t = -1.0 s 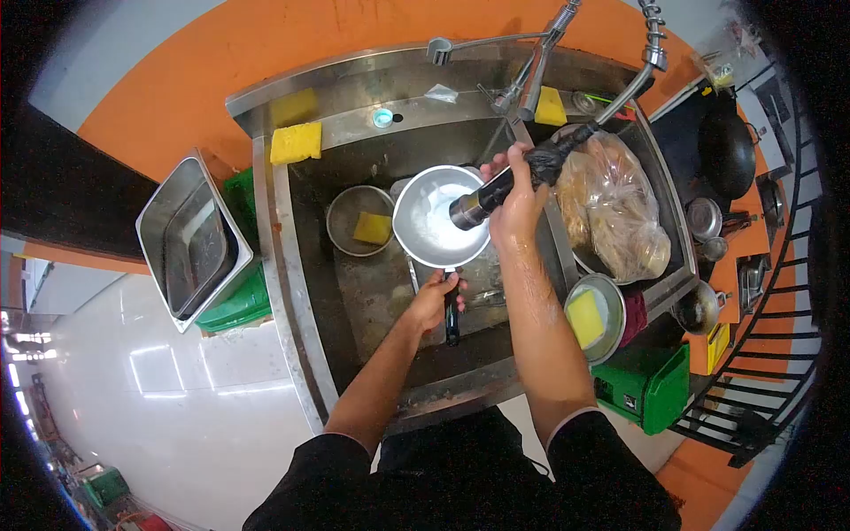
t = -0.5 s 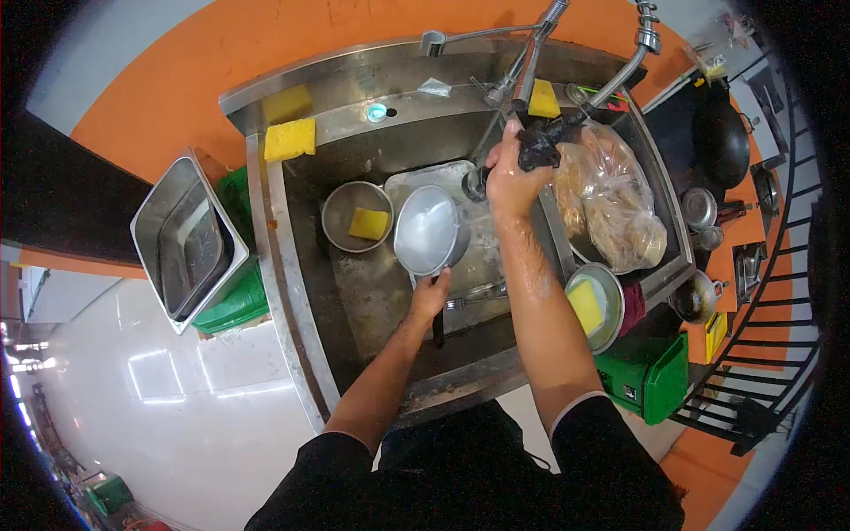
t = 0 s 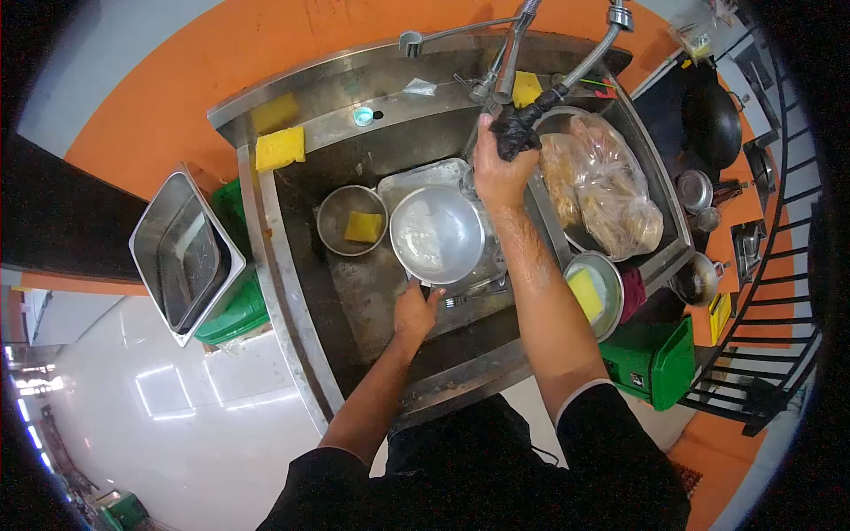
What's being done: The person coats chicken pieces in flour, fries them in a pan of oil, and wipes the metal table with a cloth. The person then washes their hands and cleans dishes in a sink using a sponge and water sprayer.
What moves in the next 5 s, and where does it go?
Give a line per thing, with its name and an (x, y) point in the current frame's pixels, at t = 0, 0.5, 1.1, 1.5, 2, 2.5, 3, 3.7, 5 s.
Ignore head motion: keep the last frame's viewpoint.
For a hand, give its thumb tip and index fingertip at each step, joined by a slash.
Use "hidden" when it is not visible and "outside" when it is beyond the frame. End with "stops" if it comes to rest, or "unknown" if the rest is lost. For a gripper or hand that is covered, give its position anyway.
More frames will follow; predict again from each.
metal saucepan with black handle: (437, 236) (446, 220) (442, 212) (433, 210) (415, 234) (409, 233) (415, 233) (424, 240) (420, 247)
black-wrapped water sprayer: (514, 131) (538, 159) (538, 168) (547, 161) (533, 127) stops
left hand: (441, 287)/(424, 286) (433, 254)/(419, 247) (423, 236)/(407, 222) (422, 247)/(399, 230) (408, 276)/(377, 254) (413, 283)/(376, 262) (417, 283)/(383, 263) (415, 279)/(417, 273) (411, 270)/(414, 266)
right hand: (481, 123)/(484, 133) (518, 140)/(521, 143) (516, 159)/(516, 164) (524, 145)/(517, 162) (443, 210)/(466, 190) (444, 211)/(452, 194) (441, 224)/(448, 216) (388, 236)/(389, 232) (419, 188)/(388, 195)

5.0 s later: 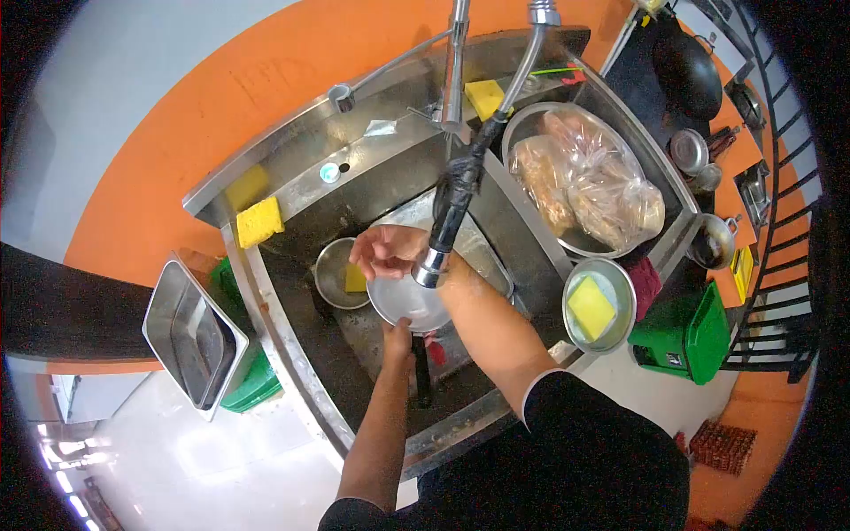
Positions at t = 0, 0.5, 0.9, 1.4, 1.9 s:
metal saucepan with black handle: (413, 292) (409, 294) (405, 276) (396, 249) (395, 251)
black-wrapped water sprayer: (457, 196) (457, 196) (486, 189) (422, 220) (410, 249)
left hand: (408, 318)/(412, 311) (405, 325)/(397, 314) (389, 307)/(384, 298) (402, 274)/(408, 270) (386, 286)/(359, 253)
right hand: (381, 250)/(355, 262) (464, 224)/(410, 221) (528, 202)/(490, 142) (415, 204)/(418, 196) (413, 201)/(417, 196)

